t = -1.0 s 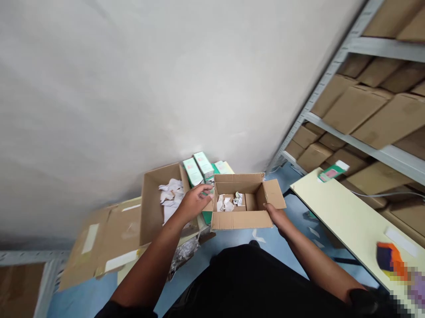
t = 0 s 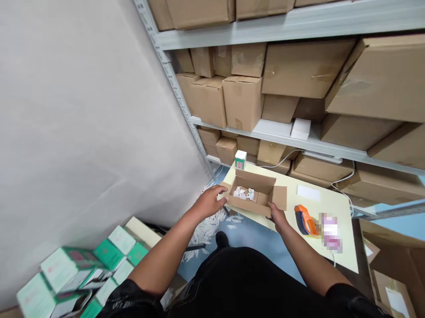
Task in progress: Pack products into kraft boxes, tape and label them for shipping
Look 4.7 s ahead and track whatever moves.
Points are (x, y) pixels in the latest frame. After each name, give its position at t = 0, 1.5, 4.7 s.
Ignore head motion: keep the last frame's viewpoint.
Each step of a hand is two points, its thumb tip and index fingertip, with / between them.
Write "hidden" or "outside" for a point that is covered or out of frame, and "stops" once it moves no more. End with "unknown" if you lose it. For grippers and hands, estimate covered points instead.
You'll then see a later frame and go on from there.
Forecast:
small kraft shipping box: (252, 193) (250, 179) outside
small bunch of crumpled paper scraps: (244, 193) (245, 177) outside
green and white product carton: (240, 160) (238, 153) (144, 305)
left hand: (227, 198)/(228, 191) (227, 146)/(222, 144) outside
right hand: (269, 202)/(269, 203) (261, 173)/(260, 177) (138, 287)/(149, 286)

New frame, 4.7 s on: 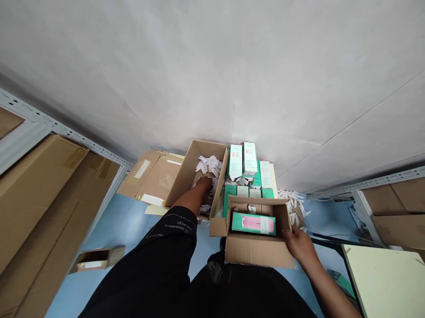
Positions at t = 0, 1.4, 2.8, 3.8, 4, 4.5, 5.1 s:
small kraft shipping box: (258, 230) (282, 240) outside outside outside outside outside
green and white product carton: (254, 224) (290, 247) outside hidden hidden hidden hidden
large wad of white packing paper: (207, 181) (298, 242) outside outside hidden hidden hidden
left hand: (218, 176)/(215, 172) (282, 238)/(290, 228) unknown
right hand: (286, 229)/(283, 234) (319, 257)/(314, 260) outside outside outside outside outside

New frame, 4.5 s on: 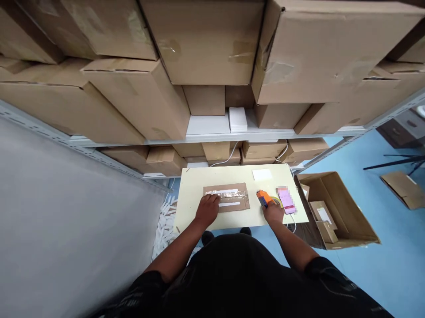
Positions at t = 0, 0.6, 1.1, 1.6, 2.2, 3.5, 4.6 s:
small kraft shipping box: (227, 197) (225, 202) (222, 206) (224, 203) (224, 203) (231, 196) (226, 199)
orange and blue tape dispenser: (268, 201) (236, 195) (229, 195) (232, 195) (230, 196) (265, 197) (261, 201)
left hand: (217, 204)/(221, 198) (213, 194)/(219, 194) (209, 191)/(215, 194) (199, 197)/(202, 196) (203, 201)/(197, 190) (220, 208)/(210, 188) (212, 215)/(211, 198)
right hand: (265, 206)/(269, 206) (234, 194)/(241, 198) (226, 195)/(234, 197) (228, 194)/(236, 196) (227, 194)/(235, 194) (257, 191)/(264, 193) (246, 203)/(243, 196)

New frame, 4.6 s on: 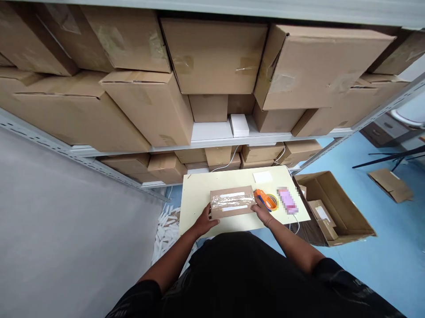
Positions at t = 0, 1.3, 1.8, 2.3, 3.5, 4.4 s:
small kraft shipping box: (232, 201) (238, 183) (238, 183) (232, 184) (228, 194) (236, 188)
orange and blue tape dispenser: (266, 201) (274, 202) (264, 207) (252, 223) hidden (250, 219)
left hand: (220, 218)/(217, 201) (273, 184)/(268, 188) (262, 190)/(261, 191) (254, 189)/(255, 186) (219, 217)/(223, 192) (242, 216)/(233, 194)
right hand: (251, 204)/(247, 198) (283, 212)/(280, 208) (271, 201)/(268, 213) (260, 210)/(253, 217) unknown

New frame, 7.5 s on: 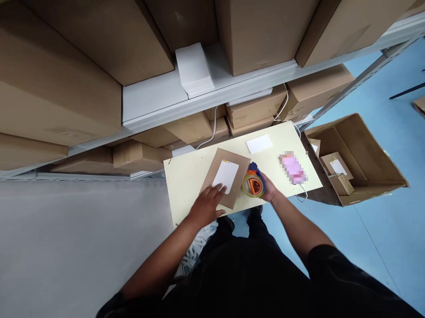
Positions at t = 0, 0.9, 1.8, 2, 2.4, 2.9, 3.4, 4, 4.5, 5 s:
small kraft shipping box: (225, 178) (220, 175) (217, 170) (218, 170) (219, 170) (220, 171) (216, 178) (216, 179) (222, 184) (222, 184)
orange and blue tape dispenser: (254, 182) (255, 183) (231, 218) (229, 210) (266, 181) stops
left hand: (224, 210)/(227, 185) (226, 202)/(227, 178) (226, 190)/(226, 168) (226, 190)/(226, 169) (198, 177)/(189, 165) (200, 191)/(199, 178) (191, 186)/(193, 183) (194, 184)/(192, 189) (255, 150)/(254, 146) (252, 148)/(253, 146)
right hand: (255, 172)/(246, 177) (256, 172)/(248, 179) (224, 202)/(228, 205) (225, 202)/(232, 209) (261, 189)/(264, 189) (235, 195)/(236, 185) (232, 179)/(240, 186) (234, 173)/(242, 176) (271, 184)/(272, 188) (281, 176)/(280, 180)

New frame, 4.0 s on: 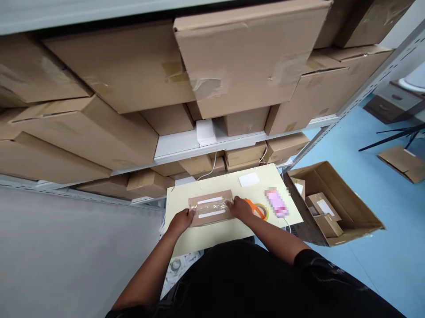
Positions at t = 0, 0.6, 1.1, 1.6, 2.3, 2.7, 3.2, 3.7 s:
white shipping label: (249, 180) (249, 180) (250, 177) (248, 178) (243, 178) (234, 182) (223, 185) (219, 181)
left hand: (193, 209)/(191, 215) (245, 184)/(245, 181) (244, 183)/(245, 181) (245, 181)/(244, 181) (243, 176)/(239, 179) (232, 176)/(231, 179) (223, 178)/(222, 182) (210, 187)/(212, 191)
right hand: (227, 201)/(233, 205) (256, 212)/(258, 217) (264, 206)/(264, 210) (256, 184)/(254, 182) (246, 186)/(240, 177) (244, 184)/(239, 177) (246, 185)/(240, 177) (216, 181)/(215, 184)

